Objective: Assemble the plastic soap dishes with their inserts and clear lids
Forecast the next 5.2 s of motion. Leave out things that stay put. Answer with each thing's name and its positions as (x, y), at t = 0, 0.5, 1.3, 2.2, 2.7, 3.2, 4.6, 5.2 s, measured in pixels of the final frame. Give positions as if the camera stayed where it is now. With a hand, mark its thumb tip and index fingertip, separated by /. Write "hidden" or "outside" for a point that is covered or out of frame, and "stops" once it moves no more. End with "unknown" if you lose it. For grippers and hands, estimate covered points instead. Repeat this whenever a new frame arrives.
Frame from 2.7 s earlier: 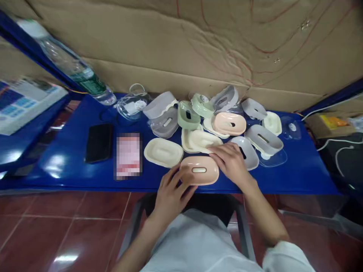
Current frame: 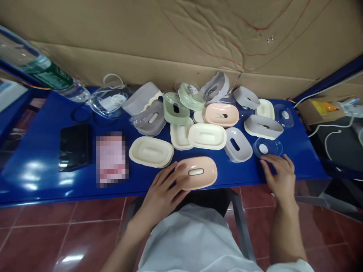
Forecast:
cream soap dish base: (208, 136) (208, 136) (208, 136) (208, 136) (208, 136) (208, 136) (190, 172) hidden
pink soap dish insert: (196, 172) (195, 170) (190, 172) (192, 171) (200, 171) (242, 157) hidden (252, 147)
clear plastic lid: (268, 148) (258, 161) (190, 173) (192, 174) (200, 173) (243, 158) hidden (253, 147)
gray soap dish insert: (237, 144) (237, 144) (237, 144) (237, 144) (237, 144) (237, 144) (231, 159) (193, 172)
left hand: (184, 187)/(190, 179) (192, 192)/(190, 178) (185, 192)/(185, 177) (181, 189)/(184, 179) (180, 188)/(185, 176) (172, 175)/(178, 167) (183, 187)/(186, 179) (177, 190)/(180, 185)
right hand: (259, 163)/(258, 158) (285, 177)/(268, 162) (206, 185)/(201, 171) (205, 186)/(199, 176) (213, 185)/(208, 176) (249, 174)/(255, 160) (240, 174)/(231, 161) (194, 190)/(185, 184)

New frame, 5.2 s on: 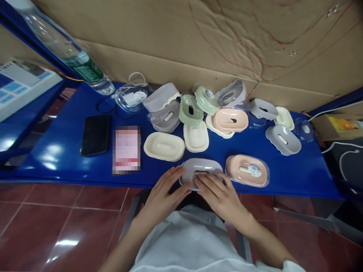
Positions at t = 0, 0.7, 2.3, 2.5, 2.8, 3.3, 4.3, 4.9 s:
gray soap dish insert: (201, 173) (199, 164) (204, 160) (208, 158) (205, 160) (202, 164) (229, 144) (229, 144)
clear plastic lid: hidden hidden (171, 96) (210, 155) (206, 160) (203, 166) (230, 144) (230, 144)
cream soap dish base: (164, 147) (164, 147) (164, 147) (164, 147) (164, 147) (164, 147) (165, 150) (184, 166)
left hand: (185, 188)/(189, 184) (160, 137)/(159, 123) (175, 123)/(181, 105) (188, 175)/(202, 158) (196, 183)/(211, 173) (190, 184)/(199, 175) (184, 170)/(185, 157) (182, 180)/(188, 173)
right hand: (201, 191)/(193, 183) (212, 184)/(200, 174) (214, 175)/(222, 155) (219, 168)/(231, 144) (220, 172)/(218, 154) (219, 172)/(207, 165) (208, 173)/(204, 162) (198, 149)/(201, 135)

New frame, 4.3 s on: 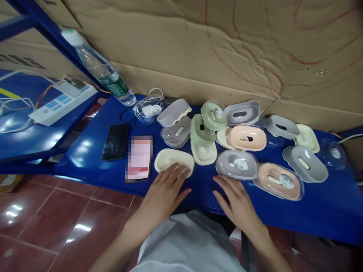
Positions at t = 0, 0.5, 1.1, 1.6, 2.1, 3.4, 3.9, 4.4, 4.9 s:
cream soap dish base: (174, 162) (191, 180) hidden hidden hidden hidden hidden hidden hidden
green soap dish insert: (202, 129) (202, 129) (195, 178) (199, 175) (205, 177) (206, 174) (206, 184) (206, 182) (271, 212)
clear plastic lid: hidden hidden hidden hidden (206, 176) (208, 175) (209, 185) (208, 182) (273, 214)
left hand: (190, 186)/(192, 172) (187, 196)/(194, 189) (184, 189)/(183, 176) (169, 144)/(165, 130) (185, 185)/(196, 174) (198, 188)/(198, 176) (198, 200)/(199, 170) (196, 203)/(200, 173) (232, 188)/(247, 173)
right hand: (215, 193)/(211, 180) (206, 166)/(210, 152) (206, 204)/(204, 191) (210, 197)/(206, 186) (214, 197)/(219, 178) (212, 192)/(208, 174) (207, 202)/(206, 183) (209, 204)/(203, 184) (270, 232)/(283, 219)

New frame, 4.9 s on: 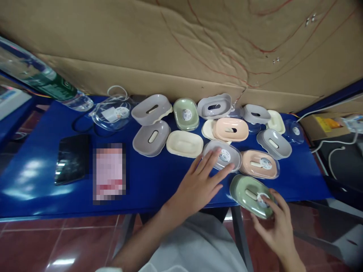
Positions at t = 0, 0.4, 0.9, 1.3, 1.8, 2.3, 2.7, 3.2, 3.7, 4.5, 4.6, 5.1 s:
pink soap dish insert: (259, 164) (259, 164) (259, 157) (281, 163) stops
clear plastic lid: (261, 164) (261, 164) (261, 157) (282, 163) stops
gray soap dish insert: (221, 156) (197, 192) (213, 183) (244, 184) (264, 184) stops
clear plastic lid: (222, 156) (198, 193) (214, 183) (245, 184) (266, 184) (267, 187) stops
green soap dish insert: (251, 195) (242, 183) (243, 156) stops
clear plastic lid: (253, 196) (244, 184) (244, 156) stops
cream soap dish base: (184, 144) (184, 144) (184, 144) (184, 144) (184, 179) (194, 173) (191, 176) (193, 177) (189, 186) (192, 198) (192, 199) hidden
clear plastic lid: (186, 114) (186, 114) (186, 114) (186, 114) (186, 114) (180, 114) (185, 176) (202, 152) (194, 151) stops
pink soap dish insert: (230, 129) (230, 129) (230, 129) (230, 129) (230, 129) (230, 129) (230, 129) (230, 129) (236, 128) (195, 182) (191, 183) (188, 188)
left hand: (216, 181)/(227, 164) (186, 206)/(200, 201) (210, 197)/(218, 188) (229, 197)/(246, 187) (177, 194)/(189, 186) (179, 194)/(189, 185) (173, 191)/(174, 181) (181, 193)/(184, 186) (180, 199)/(180, 195) (184, 201)/(189, 186) (181, 202)/(184, 187) (175, 205)/(182, 199)
right hand: (254, 210)/(262, 197) (244, 198)/(250, 183) (259, 172)/(265, 155) (250, 202)/(246, 189) (267, 201)/(267, 188) (176, 124)/(182, 107) (201, 195)/(187, 176) (208, 169)/(199, 153) (230, 139)/(229, 135) (189, 210)/(181, 202) (195, 208)/(188, 196) (209, 203)/(197, 199)

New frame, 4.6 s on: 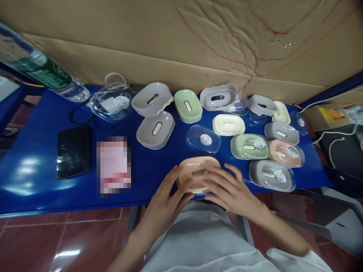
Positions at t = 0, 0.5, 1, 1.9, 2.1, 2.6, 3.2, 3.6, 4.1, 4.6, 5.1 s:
clear plastic lid: (203, 139) (203, 139) (203, 140) (193, 174) (192, 174) (200, 170) (201, 169) (201, 158) (196, 153) (207, 141) (205, 138)
pink soap dish insert: (199, 173) (195, 178) (190, 179) (192, 173) (191, 173) (199, 169) (200, 167) (200, 158) (195, 154) (206, 141) (205, 138)
gray soap dish insert: (155, 129) (155, 129) (155, 129) (155, 129) (155, 129) (155, 129) (155, 129) (155, 129) (153, 123) (171, 105) (166, 91)
left hand: (188, 192)/(192, 177) (183, 196)/(189, 190) (178, 195)/(184, 196) (182, 193)/(189, 185) (180, 192)/(187, 186) (188, 189)/(200, 184) (188, 187)/(202, 182) (164, 142)/(156, 126) (150, 135)/(152, 127) (166, 121)/(168, 111) (189, 122)/(195, 115)
right hand: (203, 198)/(196, 186) (215, 193)/(204, 188) (202, 154)/(202, 142) (202, 192)/(192, 180) (201, 194)/(190, 184) (209, 188)/(204, 172) (208, 182)/(201, 169) (214, 173)/(203, 166) (210, 178)/(200, 166) (210, 172)/(206, 157) (211, 172)/(206, 158)

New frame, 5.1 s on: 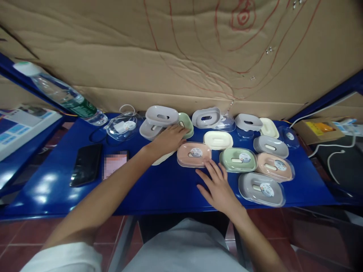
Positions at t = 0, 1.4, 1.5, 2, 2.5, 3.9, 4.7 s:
gray soap dish insert: (162, 116) (162, 116) (162, 116) (164, 134) (186, 178) (181, 169) (181, 180)
cream soap dish base: (163, 156) (183, 182) (185, 181) (186, 181) hidden hidden hidden
clear plastic lid: hidden hidden hidden hidden hidden (210, 161) (181, 181)
left hand: (183, 139)/(188, 133) (180, 194)/(188, 189) (172, 173)/(184, 167) (169, 149)/(172, 143) (187, 194)/(192, 186) (199, 187)/(208, 180) (170, 196)/(173, 179)
right hand: (200, 185)/(196, 171) (197, 192)/(194, 172) (192, 204)/(186, 187) (200, 196)/(208, 173) (204, 193)/(198, 185) (212, 191)/(222, 174) (196, 193)/(189, 182)

